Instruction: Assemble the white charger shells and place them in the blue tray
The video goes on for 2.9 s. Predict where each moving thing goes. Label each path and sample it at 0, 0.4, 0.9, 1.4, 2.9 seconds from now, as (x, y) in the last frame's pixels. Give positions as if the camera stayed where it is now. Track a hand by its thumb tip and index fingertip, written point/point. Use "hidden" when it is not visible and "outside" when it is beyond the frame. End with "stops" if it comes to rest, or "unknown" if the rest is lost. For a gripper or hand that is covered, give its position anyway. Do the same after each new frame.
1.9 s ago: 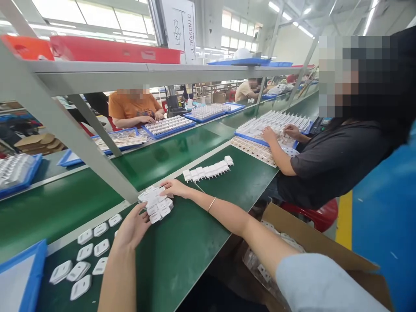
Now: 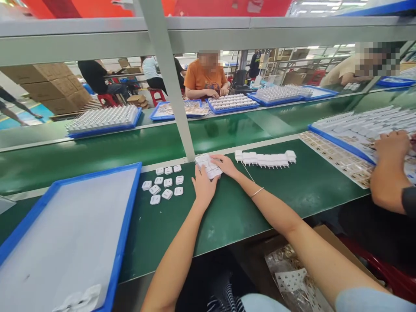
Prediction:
left hand: (217, 176)/(204, 165) (216, 177)/(202, 164) (217, 178)/(198, 160) (185, 178)/(179, 177) (183, 178)/(181, 175)
right hand: (211, 159)/(210, 157) (212, 160)/(211, 156) (215, 157)/(214, 156) (221, 154)/(220, 155) (221, 159)/(218, 163)

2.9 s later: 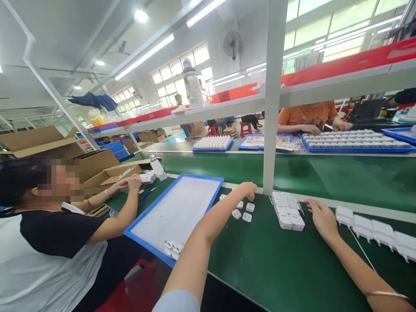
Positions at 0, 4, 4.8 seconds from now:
smartphone in pink case: (180, 110) (180, 110) (181, 119)
left hand: (255, 199)/(254, 195) (207, 279)/(231, 276) unknown
right hand: (309, 199)/(302, 202) (250, 205)/(253, 201) (249, 205)/(251, 202)

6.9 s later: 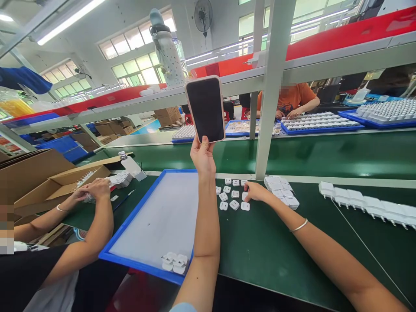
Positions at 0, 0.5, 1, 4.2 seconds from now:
smartphone in pink case: (206, 110) (207, 110) (215, 110) (292, 123)
right hand: (243, 194)/(244, 191) (243, 194)/(244, 192) (243, 191)/(245, 189) (305, 134)/(317, 113)

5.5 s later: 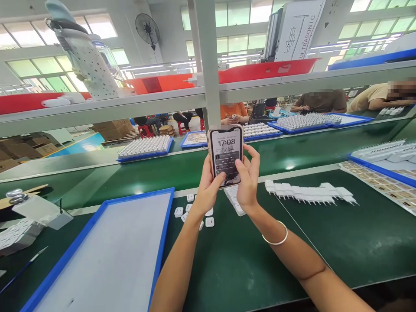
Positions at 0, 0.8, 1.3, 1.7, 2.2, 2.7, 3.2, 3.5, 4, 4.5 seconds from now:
left hand: (226, 171)/(219, 151) (227, 173)/(218, 150) (230, 175)/(216, 149) (230, 175)/(216, 149) (233, 180)/(217, 151) (230, 179)/(214, 148) (227, 175)/(214, 149) (233, 182)/(214, 148) (209, 163)/(213, 149) (210, 163)/(214, 152)
right hand: (238, 161)/(243, 147) (240, 160)/(240, 147) (238, 160)/(239, 148) (239, 160)/(239, 148) (238, 158)/(239, 147) (238, 160)/(237, 146) (236, 160)/(236, 146) (235, 161)/(236, 145) (234, 161)/(235, 146) (233, 163)/(235, 149)

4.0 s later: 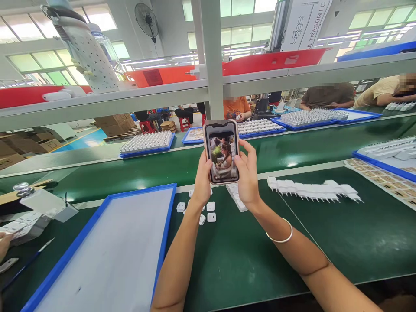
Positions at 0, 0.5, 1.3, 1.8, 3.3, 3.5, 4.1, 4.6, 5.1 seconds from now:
smartphone in pink case: (222, 153) (221, 154) (214, 154) (214, 154) (205, 163) (202, 164) (204, 164) stops
left hand: (211, 158)/(215, 144) (212, 158)/(216, 147) (206, 156)/(209, 145) (202, 156)/(209, 145) (189, 153)/(203, 154) (187, 152)/(202, 153) (187, 153)/(203, 157) (187, 154)/(204, 155) (191, 154)/(206, 152)
right hand: (237, 156)/(238, 141) (236, 158)/(237, 144) (219, 181)/(228, 139) (219, 178)/(229, 138) unknown

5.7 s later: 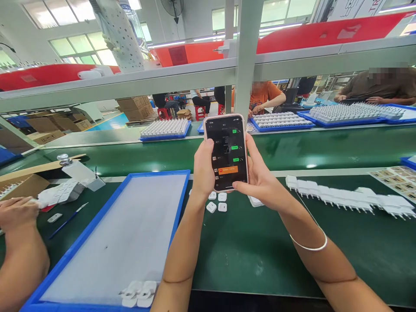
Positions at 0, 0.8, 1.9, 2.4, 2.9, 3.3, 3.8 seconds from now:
left hand: (209, 138)/(226, 140) (210, 138)/(226, 141) (215, 139)/(227, 137) (215, 139)/(228, 138) (238, 156)/(228, 139) (227, 151)/(227, 137) (224, 149)/(226, 135)
right hand: (231, 183)/(246, 130) (231, 185)/(246, 131) (237, 165)/(247, 130) (236, 173)/(247, 130) (236, 174)/(249, 129) stops

